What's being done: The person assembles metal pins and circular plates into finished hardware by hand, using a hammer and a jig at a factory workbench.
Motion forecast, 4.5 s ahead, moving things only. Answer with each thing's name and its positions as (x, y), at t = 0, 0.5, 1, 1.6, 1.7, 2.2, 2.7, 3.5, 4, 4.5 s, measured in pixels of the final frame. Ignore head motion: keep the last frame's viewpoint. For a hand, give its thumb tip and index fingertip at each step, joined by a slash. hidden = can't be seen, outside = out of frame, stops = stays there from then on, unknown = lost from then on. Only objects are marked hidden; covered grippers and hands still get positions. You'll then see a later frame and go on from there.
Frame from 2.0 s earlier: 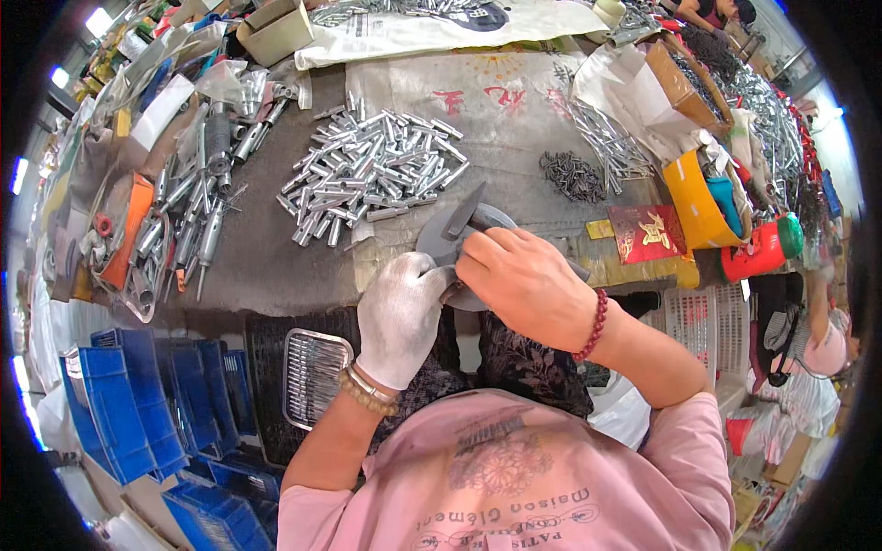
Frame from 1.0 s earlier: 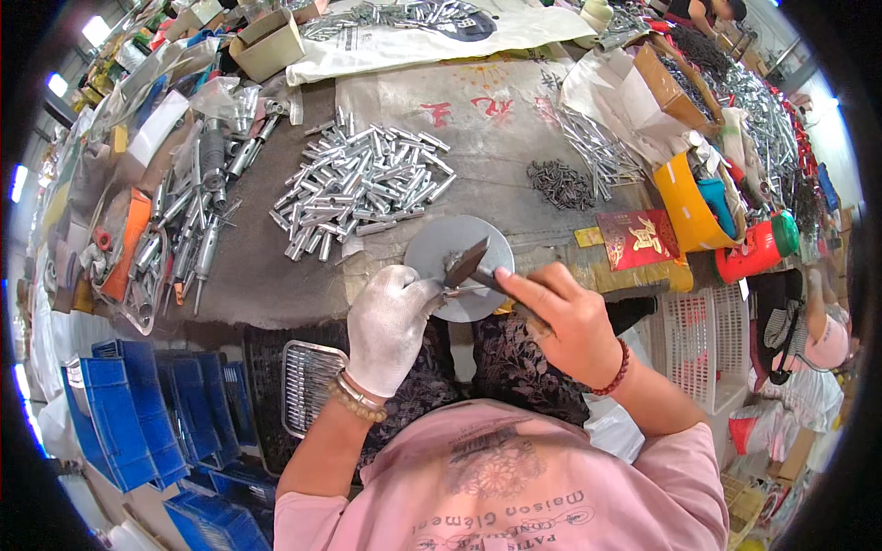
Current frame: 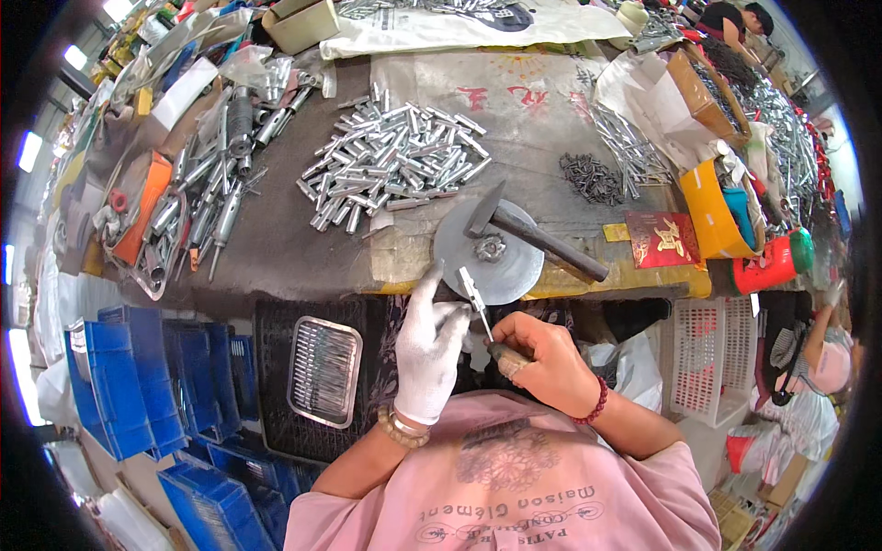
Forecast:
metal socket with hinged rod: (475, 298) (399, 337) (328, 384) hidden hidden hidden hidden hidden hidden hidden
silver cylindrical socket: hidden hidden hidden hidden hidden (334, 232) (412, 256) (449, 265) (455, 271) (460, 279)
thin steel rod: hidden hidden hidden hidden hidden hidden (620, 149) (638, 198) (551, 250) (496, 279)
left hand: (460, 312)/(432, 263) (394, 342)/(367, 309) (322, 385)/(308, 383) (278, 301)/(264, 293) (322, 259)/(310, 241) (324, 249)/(316, 228) (420, 272)/(416, 230) (453, 273)/(448, 263) (452, 280)/(445, 275) (455, 287)/(453, 275)
right hand: (499, 362)/(496, 341) (484, 374)/(459, 340) (499, 369)/(476, 335) (486, 367)/(466, 337) (478, 375)/(458, 346) (593, 296)/(586, 270) (616, 174)/(625, 159) (633, 207)/(634, 185) (564, 268)/(557, 245) (522, 289)/(514, 283)

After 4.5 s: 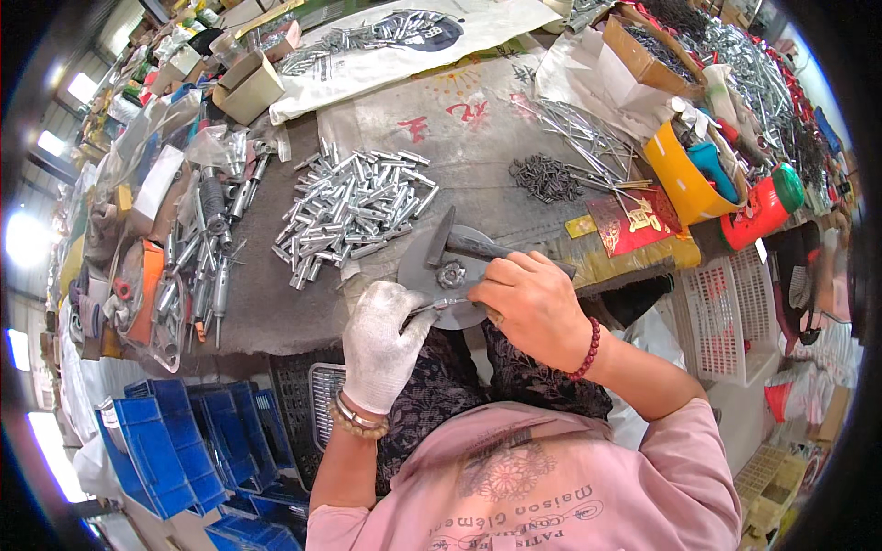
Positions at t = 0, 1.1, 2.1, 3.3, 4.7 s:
hammer with dark handle: (482, 249) (482, 249) (482, 249) (504, 240) (482, 252)
silver cylindrical socket: (431, 307) (423, 313) (434, 309) (453, 299) (440, 308)
thin steel rod: (463, 300) (465, 299) (480, 293) stops
left hand: (428, 315)/(423, 305) (423, 321)/(416, 313) (432, 317)/(424, 314) (450, 302)/(443, 297) (435, 319)/(431, 309)
right hand: (490, 304)/(481, 301) (557, 235)/(555, 221) (540, 240)/(528, 228) (539, 261)/(506, 226) (520, 286)/(489, 259)

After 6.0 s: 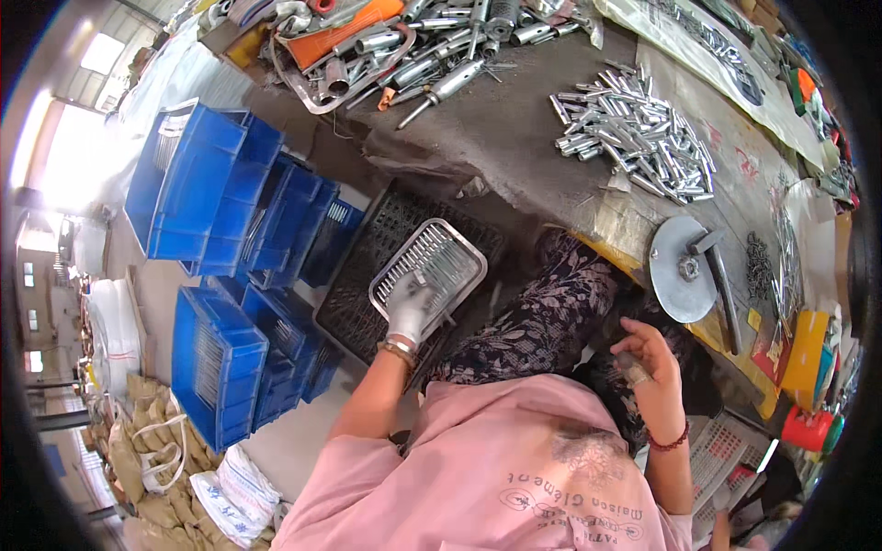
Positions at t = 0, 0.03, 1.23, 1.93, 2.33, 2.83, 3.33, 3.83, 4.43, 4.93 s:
silver cylindrical socket: hidden hidden hidden (631, 195) (650, 272) (648, 270) (645, 273) (640, 278) (649, 285) (652, 283)
thin steel rod: hidden hidden hidden (761, 279) (706, 301) (669, 288) (667, 288) (671, 295) (680, 299) hidden
left hand: (436, 291)/(423, 273) (420, 294)/(408, 280) (627, 184)/(633, 173) (622, 200)/(640, 179) (639, 272)/(653, 262) (636, 276)/(647, 265) (636, 277)/(646, 267) (630, 284)/(642, 275) (640, 285)/(650, 277) (640, 282)/(653, 276)
right hand: (617, 365)/(621, 324) (618, 365)/(621, 325) (619, 377)/(620, 348) (755, 303)/(763, 296) (714, 324)/(719, 316) (681, 319)/(682, 308) (681, 311)/(679, 302) (721, 309)/(731, 292) (733, 301)/(742, 292) (676, 305)/(679, 291)

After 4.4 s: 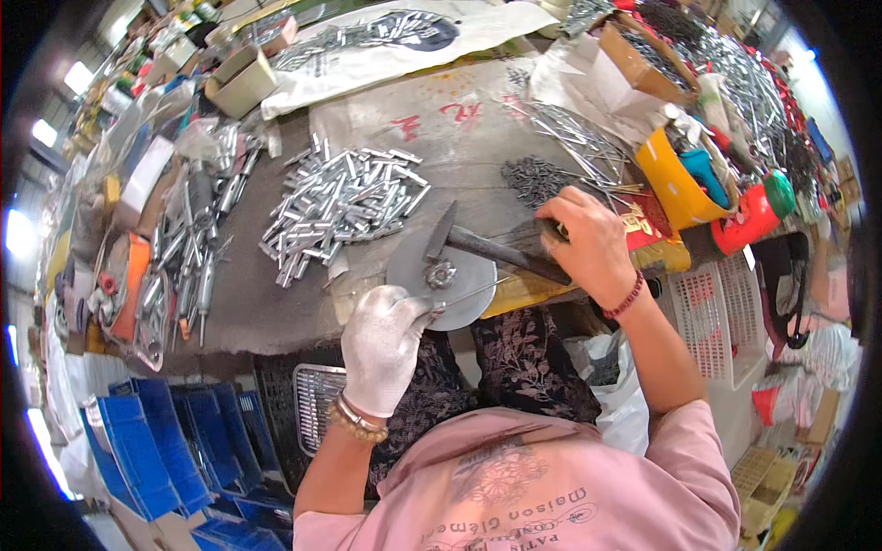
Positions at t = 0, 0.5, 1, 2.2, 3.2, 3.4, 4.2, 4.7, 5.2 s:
hammer with dark handle: (493, 251) (493, 251) (493, 251) (476, 292) (488, 258) stops
silver cylindrical socket: (433, 311) (433, 308) (432, 309) (435, 306) (433, 307) (436, 305) (334, 423) hidden hidden
thin steel rod: (474, 293) hidden hidden (467, 304) (465, 330) (461, 340) (367, 435) hidden hidden
left hand: (427, 318)/(425, 307) (423, 316)/(426, 305) (427, 314)/(426, 305) (426, 318)/(425, 307) (413, 307)/(412, 285) (418, 334)/(393, 295) (335, 423)/(319, 418) (324, 434)/(310, 435) (302, 319)/(297, 308)
right hand: (541, 235)/(541, 221) (465, 308)/(453, 298) (461, 306)/(450, 296) (522, 316)/(486, 288) (494, 351)/(487, 328) (484, 372)/(470, 350) (485, 368)/(457, 345) (488, 370)/(455, 350) (466, 389)/(439, 365)

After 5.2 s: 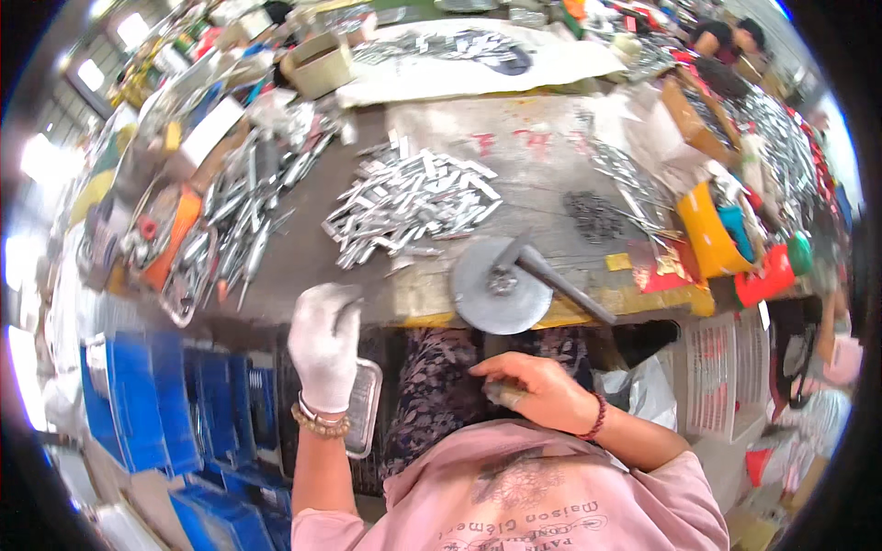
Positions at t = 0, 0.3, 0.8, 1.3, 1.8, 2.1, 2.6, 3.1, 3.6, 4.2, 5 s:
silver cylindrical socket: hidden hidden (405, 244) (442, 272) (468, 305) (469, 306) (470, 311) (472, 315) (463, 317) (474, 313) (477, 315)
thin steel rod: hidden hidden (628, 222) (523, 300) (498, 305) (499, 304) (501, 307) (499, 312) (502, 310) (513, 306) (497, 313)
left hand: (348, 307)/(347, 295) (395, 259)/(409, 247) (401, 259)/(403, 240) (445, 287)/(442, 263) (459, 317)/(460, 306) (462, 314)/(461, 303) (466, 320)/(465, 307) (464, 322)/(464, 311) (455, 325)/(458, 314) (462, 323)/(466, 312) (464, 322)/(469, 313)
right hand: (496, 396)/(475, 370) (558, 347)/(554, 322) (635, 244)/(640, 227) (546, 318)/(543, 299) (528, 324)/(516, 308) (527, 321)/(517, 306) (530, 322)/(529, 318) (528, 324)/(528, 322) (567, 286)/(562, 268) (603, 259)/(605, 248) (509, 317)/(496, 304)

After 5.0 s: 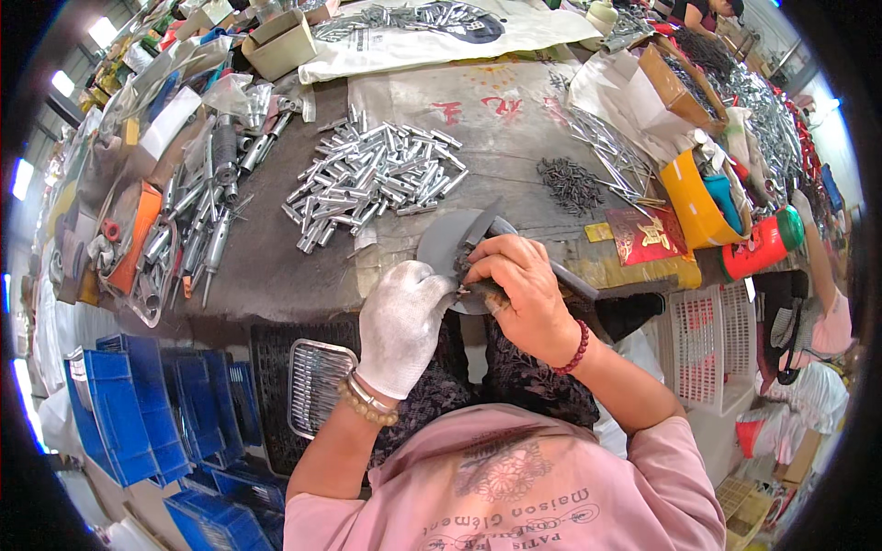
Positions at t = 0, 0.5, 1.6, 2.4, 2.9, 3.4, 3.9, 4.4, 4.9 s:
hammer with dark handle: (513, 237) (513, 237) (506, 279) (527, 274) (505, 264) (525, 247) stops
silver cylindrical socket: (455, 292) (459, 290) (454, 288) (451, 293) (453, 292) (452, 293) (438, 305) (315, 426) hidden
thin steel rod: (477, 289) (481, 286) (486, 285) (483, 283) (492, 285) (481, 325) (459, 353) hidden hidden
left hand: (441, 300)/(446, 291) (445, 299)/(448, 288) (442, 298)/(444, 285) (445, 306)/(440, 295) (443, 305)/(440, 297) (430, 300)/(425, 270) (441, 334)/(415, 296) (319, 425)/(306, 422) (296, 432)/(293, 432)
right hand: (490, 294)/(475, 280) (499, 298)/(483, 273) (545, 310)/(513, 275) (562, 312)/(535, 267) (537, 293)/(506, 245) (501, 351)/(496, 327) (482, 383)/(463, 348) (501, 371)/(477, 349) (495, 372)/(469, 353)

